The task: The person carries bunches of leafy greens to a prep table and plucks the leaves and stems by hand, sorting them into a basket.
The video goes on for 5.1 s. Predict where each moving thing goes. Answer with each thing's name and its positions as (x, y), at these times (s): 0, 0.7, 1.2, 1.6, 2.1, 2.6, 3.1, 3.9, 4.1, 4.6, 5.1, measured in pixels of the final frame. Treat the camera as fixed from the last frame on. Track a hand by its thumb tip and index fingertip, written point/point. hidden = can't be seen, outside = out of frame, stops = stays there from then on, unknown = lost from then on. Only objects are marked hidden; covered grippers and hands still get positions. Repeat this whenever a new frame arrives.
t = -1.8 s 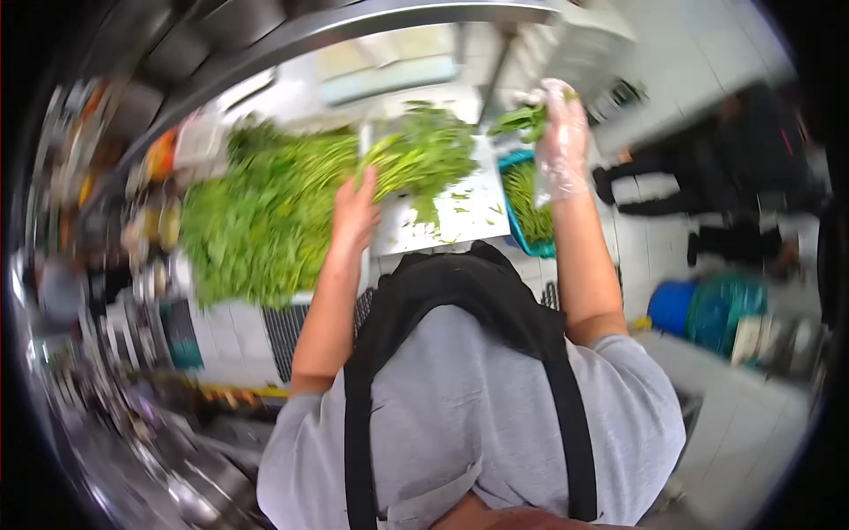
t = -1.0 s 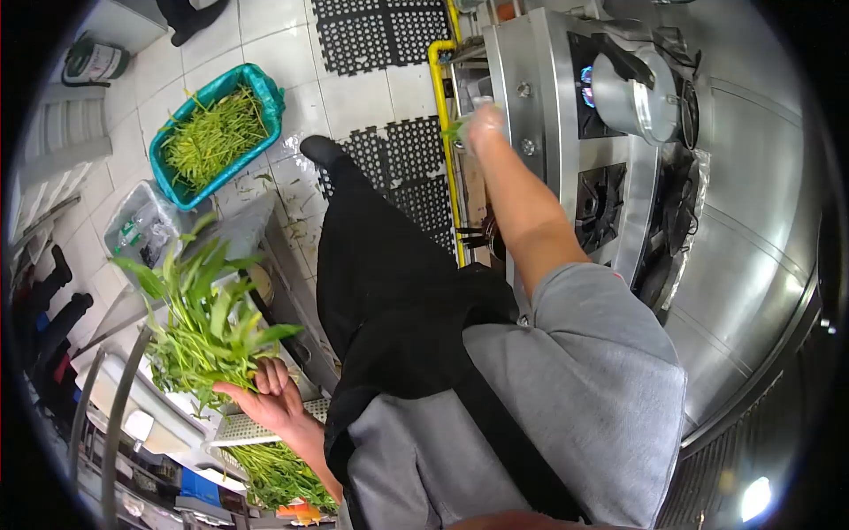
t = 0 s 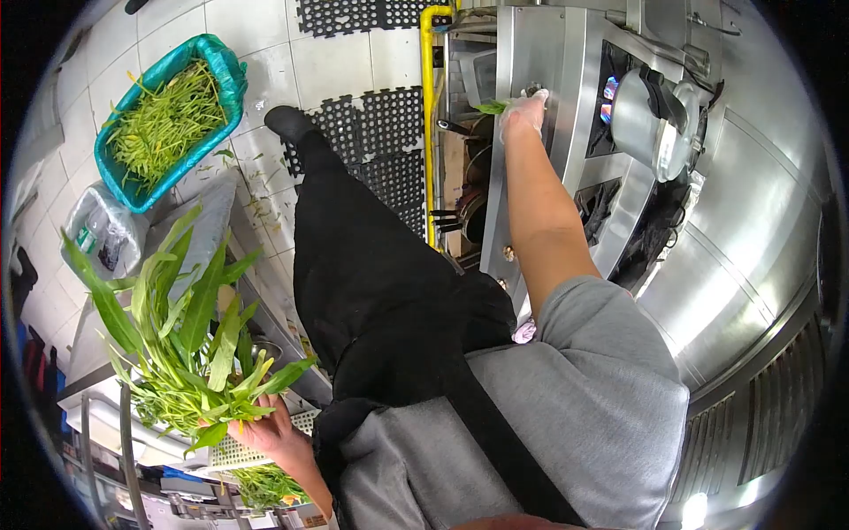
large bunch of water spinach: (192, 351) (212, 350) (220, 348) (251, 329) (293, 288) (204, 383) (194, 523) outside outside outside outside
handful of plucked green leaves: (494, 109) (492, 109) (493, 109) (479, 129) (503, 123) hidden hidden hidden hidden hidden hidden
left hand: (205, 415)/(225, 385) (205, 406)/(234, 392) (211, 402)/(236, 386) (239, 383)/(250, 370) (249, 343)/(277, 320) (228, 435)/(236, 409) (228, 521)/(202, 498) outside/(260, 527) outside outside outside
right hand: (540, 88)/(516, 87) (543, 90)/(520, 88) (543, 90)/(520, 88) (536, 100)/(503, 101) (544, 91)/(524, 98) (401, 107)/(399, 96) (221, 36)/(209, 6) (274, 148)/(224, 128) (284, 144)/(241, 123) (190, 374)/(193, 320) (207, 250)/(226, 220)

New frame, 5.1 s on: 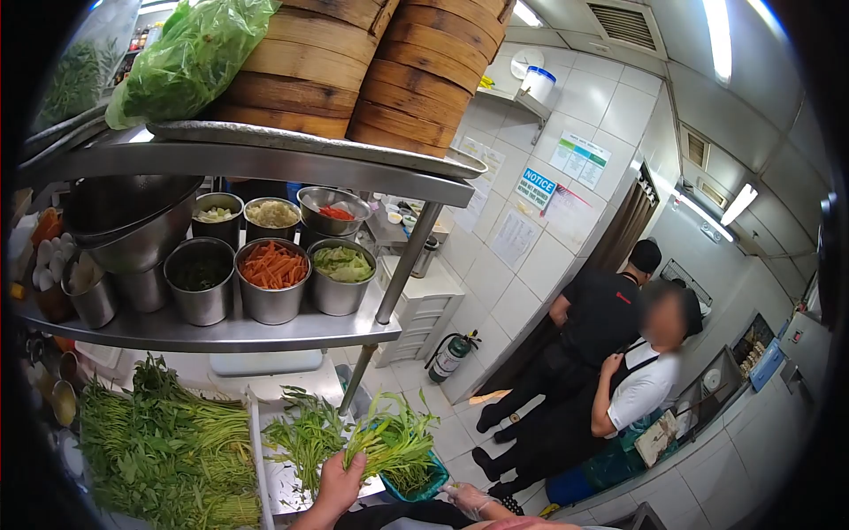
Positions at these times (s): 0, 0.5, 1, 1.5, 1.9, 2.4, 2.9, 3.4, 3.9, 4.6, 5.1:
large bunch of water spinach: (389, 443) (384, 440) (400, 442) (378, 438) (383, 437) (393, 436) (391, 444) (406, 446) (395, 481) (307, 481) (240, 485)
left hand: (363, 455)/(369, 458) (356, 451)/(362, 462) (371, 449)/(378, 458) (346, 445)/(354, 457) (348, 441)/(353, 454) (362, 440)/(369, 451) (359, 449)/(365, 462) (375, 452)/(382, 462) (374, 495)/(383, 495) (295, 504)/(307, 504) (206, 490)/(217, 496)
right hand: (444, 488)/(441, 495) (459, 521)/(460, 524) (446, 522)/(449, 528) (439, 525)/outside (431, 522)/outside outside outside (443, 529)/outside (423, 492)/(431, 496) (396, 512)/(401, 516) outside

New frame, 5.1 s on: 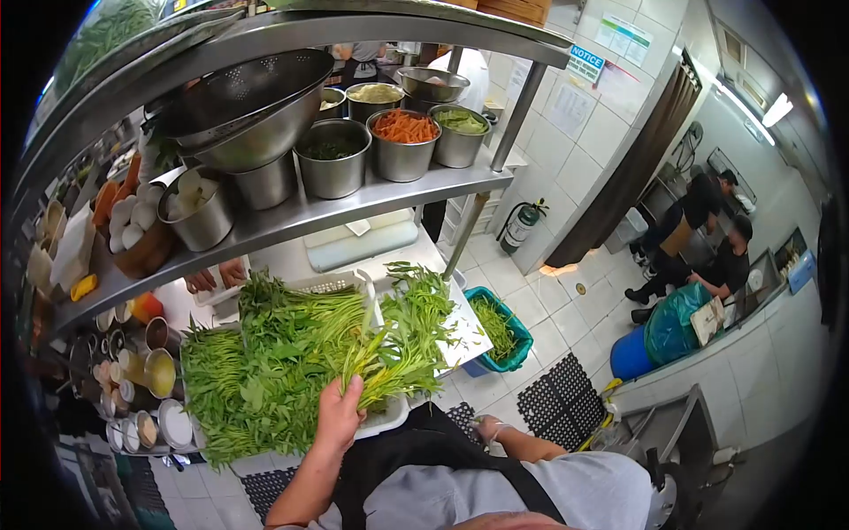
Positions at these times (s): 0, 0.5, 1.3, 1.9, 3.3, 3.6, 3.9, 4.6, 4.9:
large bunch of water spinach: (389, 358) (361, 347) (440, 277) (432, 271) (411, 265) (413, 270) (415, 258) (408, 275) (419, 269)
handful of plucked green leaves: hidden hidden (526, 234) hidden (476, 236) (458, 284) (474, 268) (498, 256) (499, 257)
left hand: (355, 376)/(365, 380) (345, 371)/(355, 375) (431, 289)/(434, 298) (436, 282)/(428, 284) (400, 281)/(400, 283) (407, 281)/(400, 278) (413, 274)/(406, 267) (394, 293)/(388, 291) (407, 285)/(402, 287)
right hand: (470, 422)/(475, 426) (474, 390)/(482, 392) (516, 235)/(510, 232) (463, 273)/(452, 267) (462, 234)/(453, 230) (454, 285)/(439, 271) (472, 270)/(457, 260) (490, 255)/(481, 248) (495, 256)/(487, 246)

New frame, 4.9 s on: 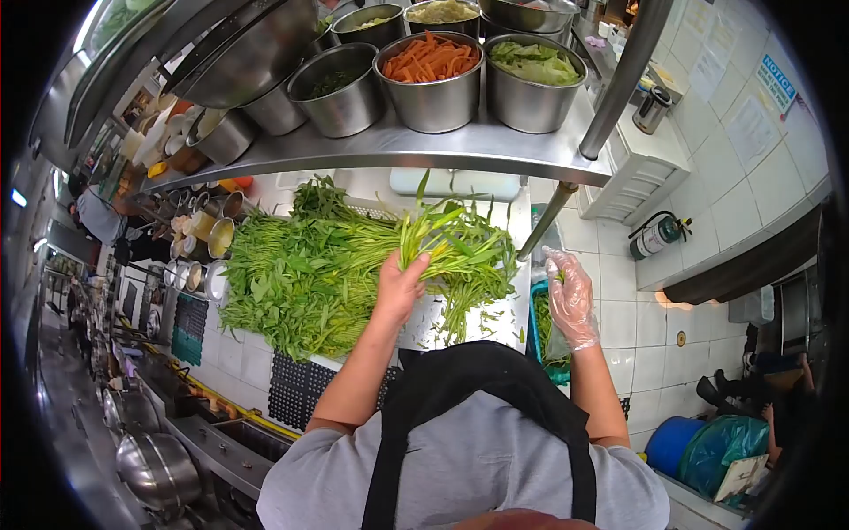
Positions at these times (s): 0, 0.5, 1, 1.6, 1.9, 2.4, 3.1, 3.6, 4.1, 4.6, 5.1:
handful of plucked green leaves: (560, 276) (569, 276) (562, 278) (566, 278) (568, 281) (585, 261) (584, 267) (564, 264) (547, 261) (537, 235) (544, 261)
left hand: (424, 255)/(421, 254) (422, 252)/(420, 251) (411, 249)/(411, 252) (408, 247)/(411, 260) (413, 243)/(415, 257) (409, 246)/(420, 260) (418, 248)/(423, 263) (446, 262)/(453, 262) (421, 261)/(417, 256) (447, 263)/(447, 246) (424, 256)/(421, 257)
right hand: (556, 272)/(552, 254) (563, 266)/(560, 254) (555, 270)/(553, 257) (566, 281)/(559, 257) (567, 276)/(562, 256) (583, 242)/(577, 224) (586, 240)/(581, 223) (498, 274)/(483, 257) (564, 230)/(556, 224) (494, 265)/(480, 248) (554, 229)/(546, 225)

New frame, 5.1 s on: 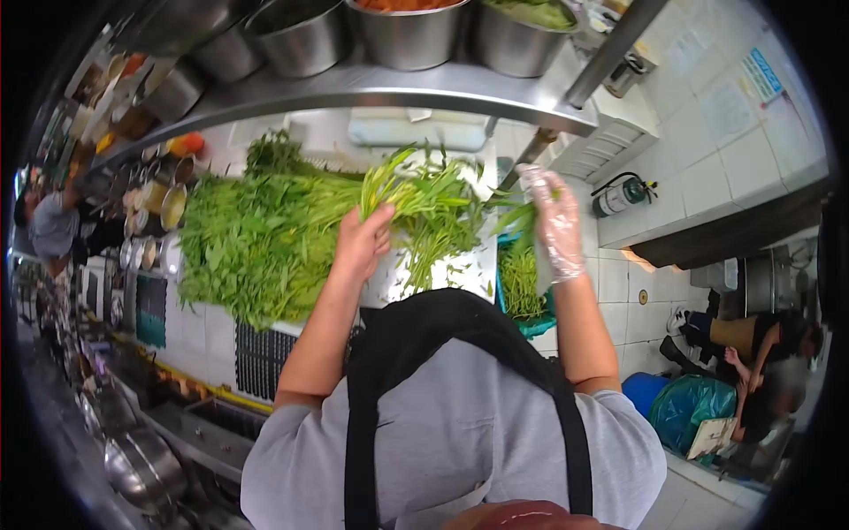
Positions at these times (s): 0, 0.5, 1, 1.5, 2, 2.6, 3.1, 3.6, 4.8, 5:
large bunch of water spinach: (414, 189) (427, 182) (415, 198) (426, 205) (421, 202) (415, 184) (423, 192) (421, 191) (399, 173) (409, 174)
handful of plucked green leaves: (520, 212) (518, 206) (510, 217) (504, 222) (499, 227) (507, 221) (514, 220) (520, 220) (498, 240) (497, 245)
left hand: (390, 207)/(387, 208) (394, 190)/(397, 204) (387, 206)/(392, 213) (413, 220)/(417, 209) (406, 212)/(409, 205) (395, 202)/(391, 204) (406, 213)/(407, 205) (396, 214)/(393, 213) (389, 198)/(397, 209) (395, 201)/(405, 210)
right hand: (531, 179)/(522, 175) (495, 189)/(506, 167) (490, 210)/(484, 196) (478, 225)/(460, 206) (490, 191)/(484, 187) (495, 192)/(496, 178) (484, 214)/(468, 196) (523, 195)/(516, 195) (498, 207)/(494, 198) (496, 213)/(491, 204)

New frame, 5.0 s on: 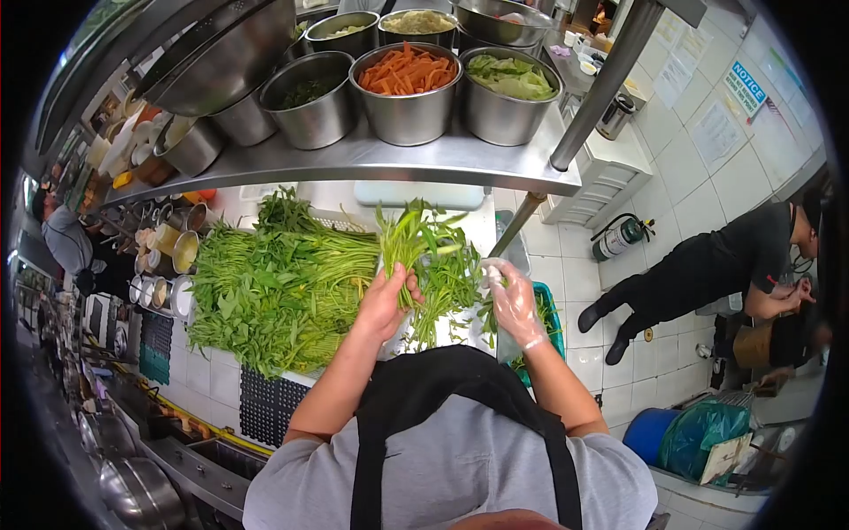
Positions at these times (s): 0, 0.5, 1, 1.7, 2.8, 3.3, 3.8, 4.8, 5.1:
large bunch of water spinach: (411, 238) (411, 248) (419, 255) (436, 269) (550, 317) hidden hidden hidden hidden
small bunch of water spinach: (444, 282) (444, 282) (444, 282) (444, 282) (444, 282) (452, 296) (445, 282) (458, 296) (455, 299)
handful of plucked green leaves: (494, 302) (527, 299) (483, 320) (465, 320) (642, 365) (537, 338) (504, 345) (485, 326) (483, 327)
left hand: (399, 264)/(408, 272) (405, 270)/(409, 277) (412, 271)/(414, 277) (430, 282)/(429, 289) (561, 337)/(549, 339) (433, 323)/(411, 312) (425, 302)/(412, 287) (435, 298)/(420, 298) (429, 300)/(417, 301)
right hand: (492, 273)/(488, 264) (544, 264)/(538, 253) (468, 306)/(459, 294) (466, 292)/(461, 277) (679, 326)/(669, 307) (544, 305)/(537, 305) (500, 307)/(500, 304) (475, 283)/(472, 280) (472, 286)/(470, 284)

